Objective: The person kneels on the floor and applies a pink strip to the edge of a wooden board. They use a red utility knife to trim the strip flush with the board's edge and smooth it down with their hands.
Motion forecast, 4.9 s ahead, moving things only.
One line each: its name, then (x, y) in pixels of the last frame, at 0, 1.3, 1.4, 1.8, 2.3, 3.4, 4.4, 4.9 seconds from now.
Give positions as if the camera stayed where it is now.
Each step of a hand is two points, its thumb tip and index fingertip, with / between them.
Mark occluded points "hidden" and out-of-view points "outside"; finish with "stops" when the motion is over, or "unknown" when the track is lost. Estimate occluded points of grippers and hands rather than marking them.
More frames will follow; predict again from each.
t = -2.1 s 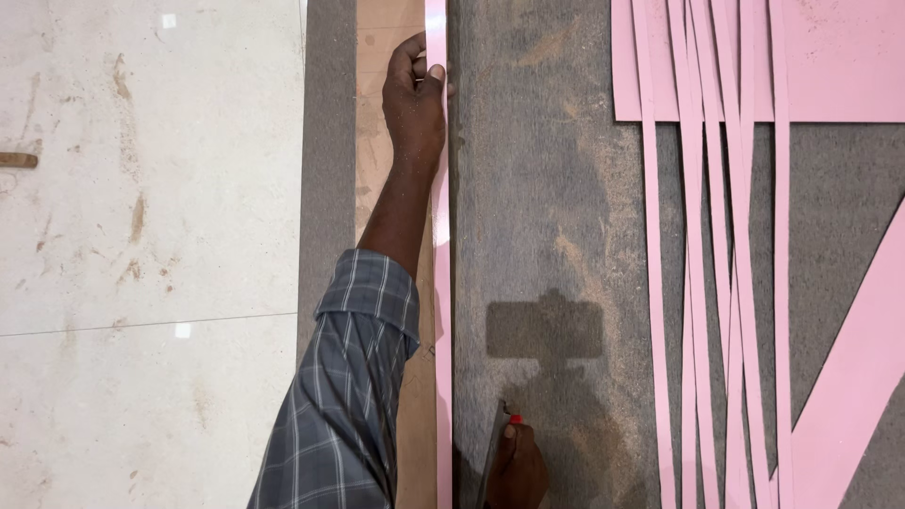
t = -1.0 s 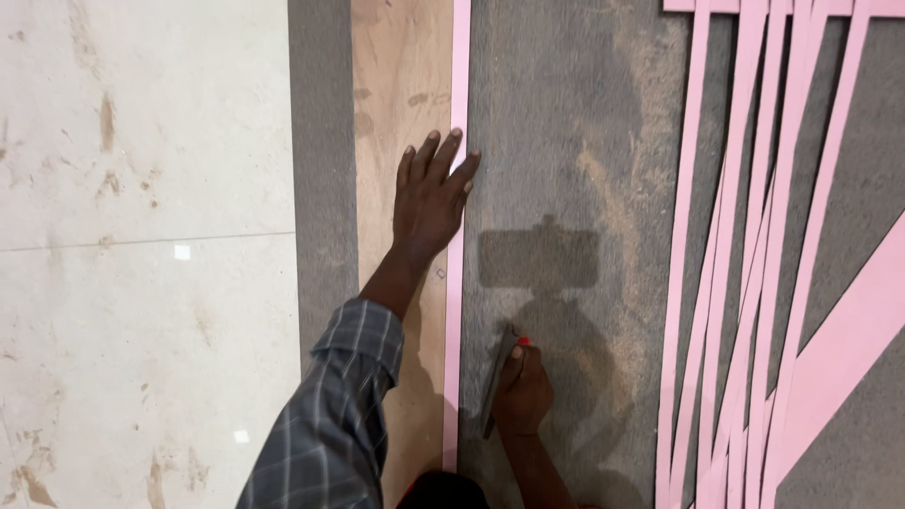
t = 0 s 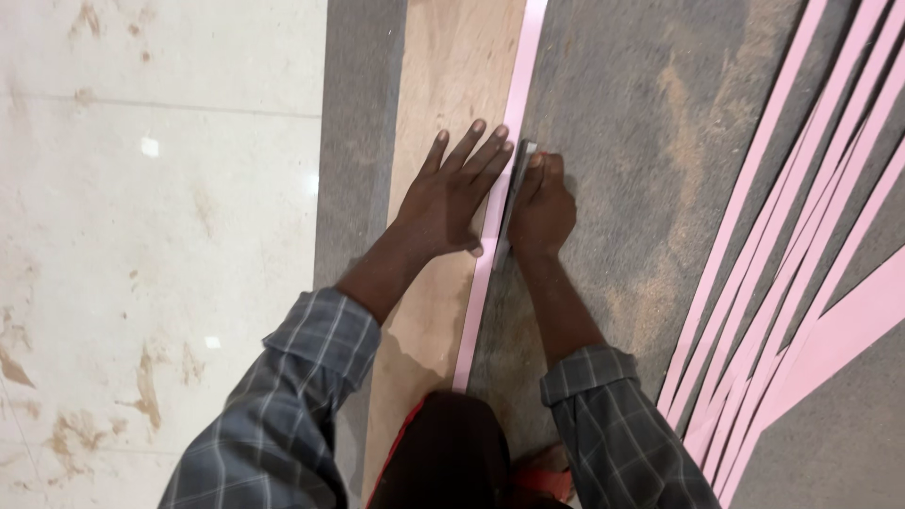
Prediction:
small metal hand plane with red knob: (519, 195) (535, 121) (527, 164) (497, 317) (526, 168) (548, 64) (519, 220) (556, 37)
left hand: (475, 255)/(506, 149) (480, 252)/(509, 139) (480, 244)/(509, 134) (478, 254)/(506, 138) (476, 251)/(508, 135) (504, 134)/(525, 26) (511, 148)/(533, 10) (506, 139)/outside
right hand: (538, 157)/(534, 163) (557, 76)/(551, 90) (541, 129)/(543, 131) (503, 289)/(502, 288) (539, 145)/(545, 138) (574, 4)/(568, 26) (533, 178)/(530, 184) outside

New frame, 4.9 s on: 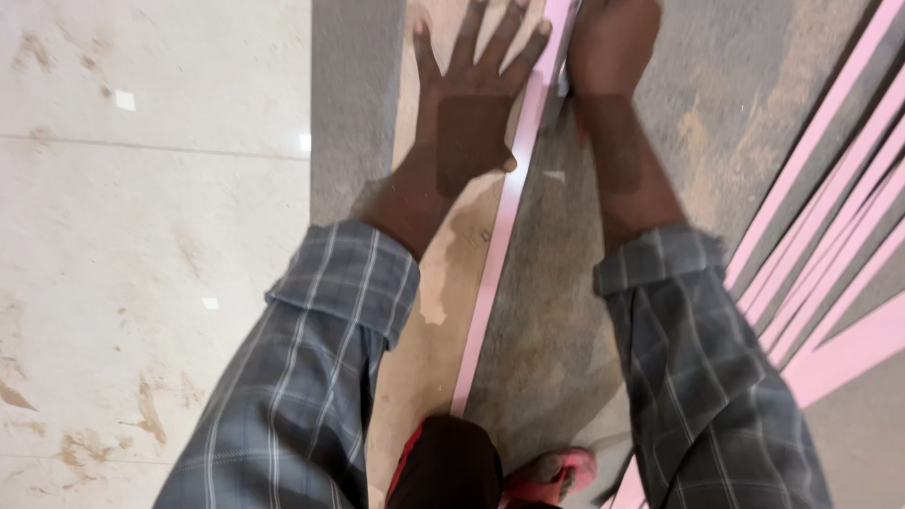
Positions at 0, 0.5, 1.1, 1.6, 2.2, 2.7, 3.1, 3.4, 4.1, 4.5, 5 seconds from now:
small metal hand plane with red knob: (568, 49) (495, 316) (497, 316) (502, 312) (513, 270) (490, 335) (498, 302) (500, 297) (580, 21) (576, 34) (569, 51)
left hand: (510, 166)/(549, 22) (509, 175)/(528, 74) (468, 313)/(491, 226) (475, 312)/(503, 215) (473, 314)/(503, 218) (476, 320)/(497, 220) (478, 317)/(491, 228) (496, 212)/(515, 123) (511, 158)/(529, 83) (557, 13)/outside (536, 68)/outside
right hand: outside (501, 295)/(503, 287) (503, 305)/(510, 280) (505, 315)/(517, 286) (522, 263)/(529, 232) (496, 325)/(506, 297) (505, 288)/(513, 261) (505, 286)/(516, 259) outside (599, 2)/outside (582, 26)/(591, 7)

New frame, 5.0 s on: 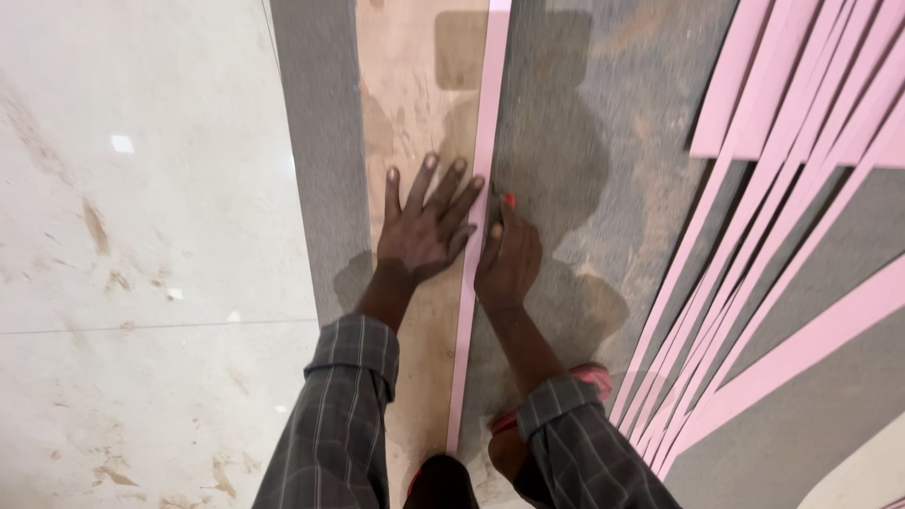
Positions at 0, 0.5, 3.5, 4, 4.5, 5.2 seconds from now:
small metal hand plane with red knob: (492, 238) (492, 235) (495, 223) (504, 218) (500, 232) (499, 204)
right hand: (498, 224)/(505, 201) (496, 224)/(503, 201) (485, 197)/(499, 171) (503, 202)/(515, 160) (500, 216)/(513, 185) (503, 192)/(514, 166)

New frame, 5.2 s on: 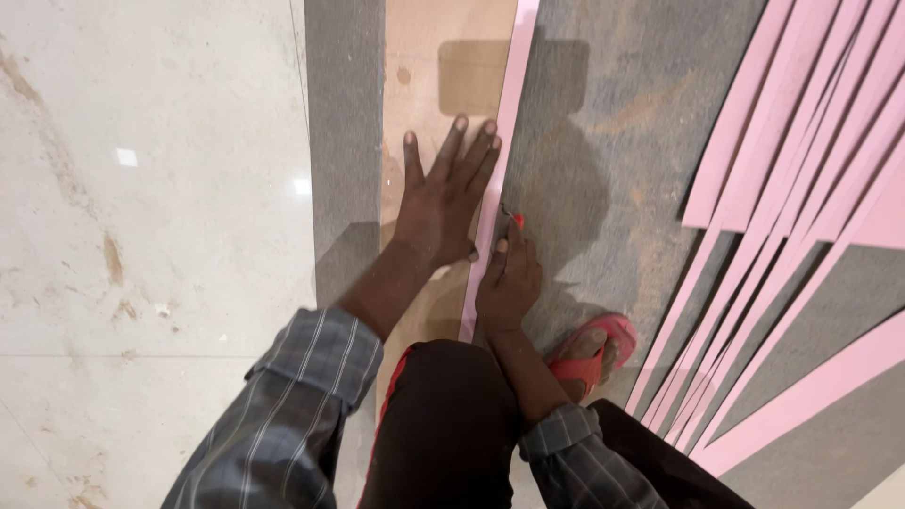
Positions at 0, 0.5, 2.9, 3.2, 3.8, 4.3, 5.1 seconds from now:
small metal hand plane with red knob: (499, 252) outside outside (531, 135) (540, 100) (551, 21) (548, 4)
left hand: (474, 262)/(495, 144) (479, 266)/(500, 152) (489, 156)/(524, 3) (489, 146)/outside stops
right hand: (503, 242)/(515, 218) outside outside (537, 109)/(551, 81) (544, 68)/(561, 36) outside unknown

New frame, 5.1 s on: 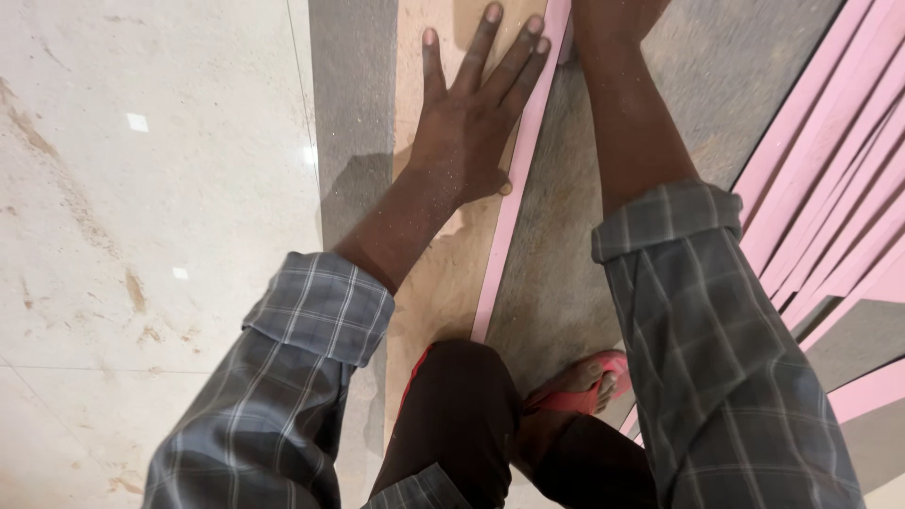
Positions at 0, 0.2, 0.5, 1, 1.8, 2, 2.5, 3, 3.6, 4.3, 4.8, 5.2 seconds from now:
small metal hand plane with red knob: (568, 35) (567, 30) (559, 97) (570, 78) (570, 78) (570, 78) (565, 86) (564, 83) (513, 266) (535, 186) (569, 3) (573, 24)
left hand: (499, 191)/(545, 43) (501, 191)/(520, 69) (480, 217)/(480, 159) (488, 198)/(480, 135) (498, 221)/(499, 151) (496, 223)/(499, 155) (496, 232)/(498, 167) (502, 219)/(531, 82) (500, 190)/(539, 65) (495, 193)/(542, 67) (498, 204)/(535, 79) (526, 80)/(546, 4)

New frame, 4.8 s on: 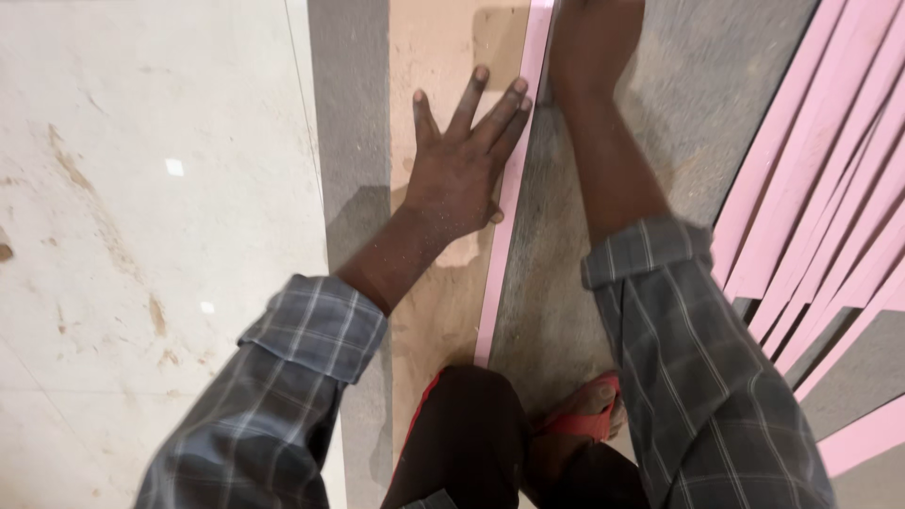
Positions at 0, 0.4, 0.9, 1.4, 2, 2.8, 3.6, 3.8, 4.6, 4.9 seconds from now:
small metal hand plane with red knob: (557, 35) (559, 53) (531, 116) (531, 116) (538, 110) outside (556, 87) outside (567, 12) outside
long pink laminate strip: (499, 254) (499, 254) (507, 206) (502, 209) (503, 232) stops
left hand: (497, 223)/(525, 104) (517, 105)/(531, 37) outside outside (508, 74)/outside (514, 97)/outside (513, 98)/outside (516, 89)/outside outside outside
right hand: outside (570, 32)/outside (542, 100)/(554, 71) (541, 106)/(553, 73) (548, 99)/(562, 61) outside (564, 55)/(578, 20) outside outside outside

